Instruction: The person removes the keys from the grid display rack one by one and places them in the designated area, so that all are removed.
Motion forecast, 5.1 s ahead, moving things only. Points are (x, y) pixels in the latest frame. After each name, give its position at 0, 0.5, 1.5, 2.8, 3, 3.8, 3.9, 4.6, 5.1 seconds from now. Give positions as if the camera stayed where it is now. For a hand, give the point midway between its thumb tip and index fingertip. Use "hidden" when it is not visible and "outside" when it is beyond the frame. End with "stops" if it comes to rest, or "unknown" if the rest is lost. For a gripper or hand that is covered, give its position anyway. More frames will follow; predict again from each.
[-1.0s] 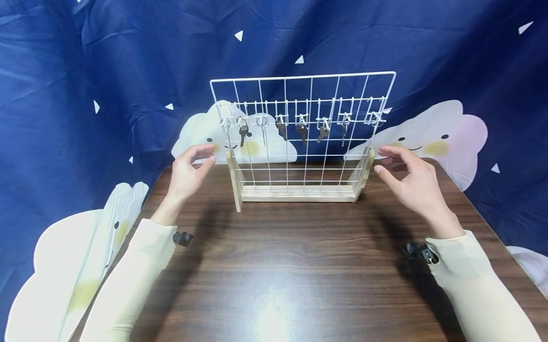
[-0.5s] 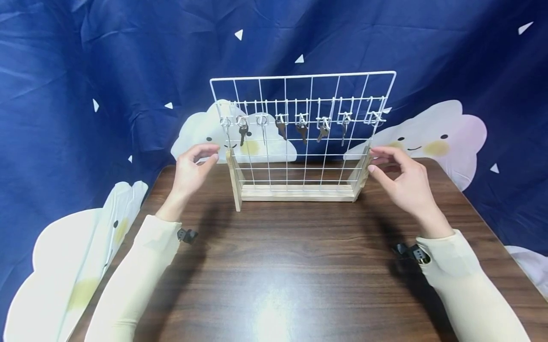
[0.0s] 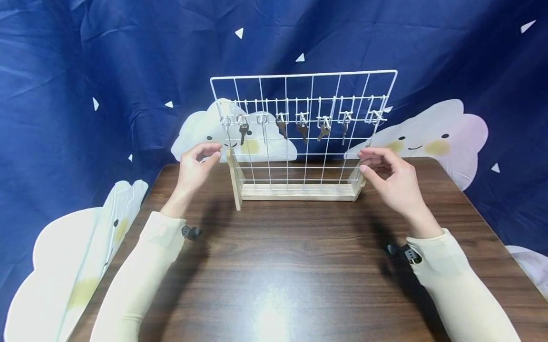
right hand: (367, 159) (356, 162) (330, 161) (298, 164) (293, 164) (277, 161) (275, 161) (262, 155) (254, 149)

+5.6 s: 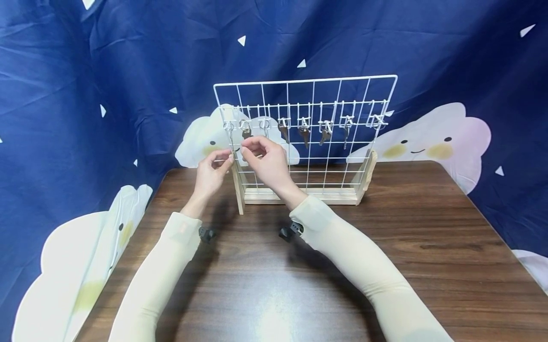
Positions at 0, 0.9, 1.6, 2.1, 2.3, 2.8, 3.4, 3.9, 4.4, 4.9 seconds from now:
silver key on a ring: (230, 136) (230, 136) (230, 135) (226, 136) (225, 137) (225, 141) (227, 147) (238, 160) (251, 174) (256, 185)
right hand: (248, 147) (238, 140) (236, 136) (235, 136) (234, 136) (236, 139) (237, 144) (248, 157) (260, 169) (263, 179)

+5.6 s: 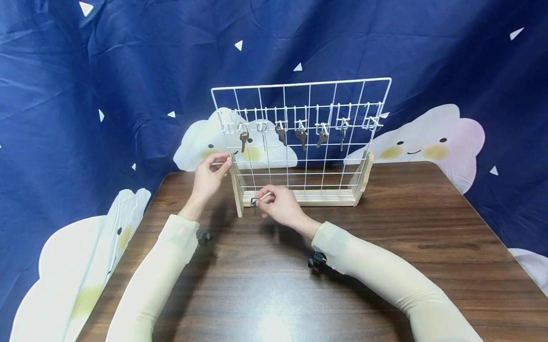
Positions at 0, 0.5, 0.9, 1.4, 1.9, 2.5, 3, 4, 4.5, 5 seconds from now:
silver key on a ring: (255, 206) (255, 216) (255, 223) (256, 227) stops
right hand: (263, 201) (261, 211) (261, 218) (263, 224) (268, 224) (268, 228) (268, 227) (263, 212) (260, 194) (259, 186)

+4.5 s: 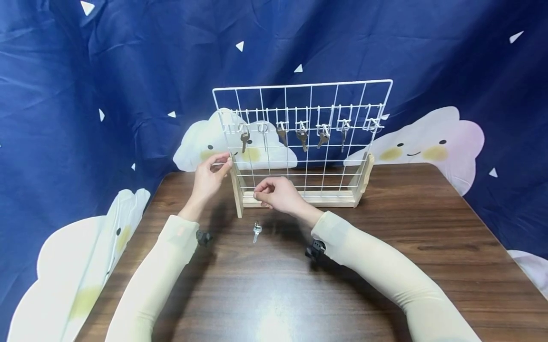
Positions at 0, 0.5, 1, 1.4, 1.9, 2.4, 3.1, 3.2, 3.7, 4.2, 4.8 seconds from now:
right hand: (261, 195) (259, 187) (258, 176) (254, 166) (254, 157) (254, 147) (253, 143) (253, 143) (252, 142) stops

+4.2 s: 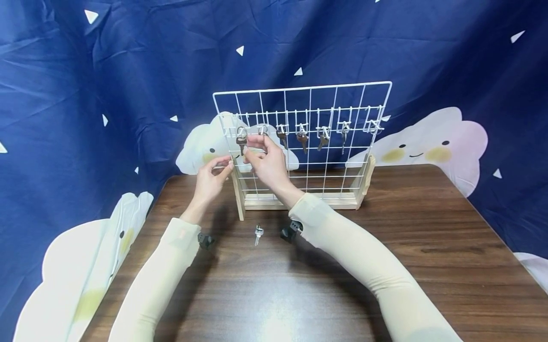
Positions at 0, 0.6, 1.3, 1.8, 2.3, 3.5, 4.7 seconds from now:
silver key on a ring: (241, 142) (243, 145) (241, 145) (239, 147) (240, 151) (248, 169) (263, 203)
right hand: (251, 144) (250, 142) (250, 143) (248, 146) (248, 147) (255, 163) (270, 197)

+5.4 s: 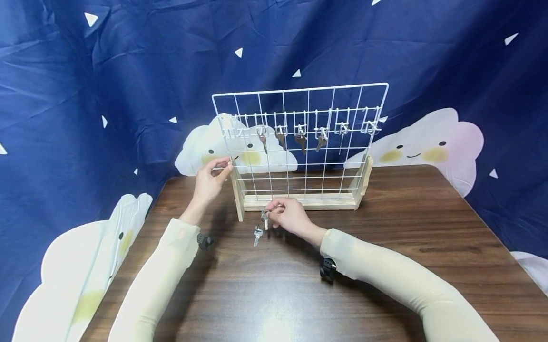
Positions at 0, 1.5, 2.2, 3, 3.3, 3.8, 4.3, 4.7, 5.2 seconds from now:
silver key on a ring: (265, 219) (268, 233) stops
right hand: (273, 213) (275, 228) (277, 232) (276, 227) (274, 220) (272, 208) (270, 188) (270, 179) (273, 164)

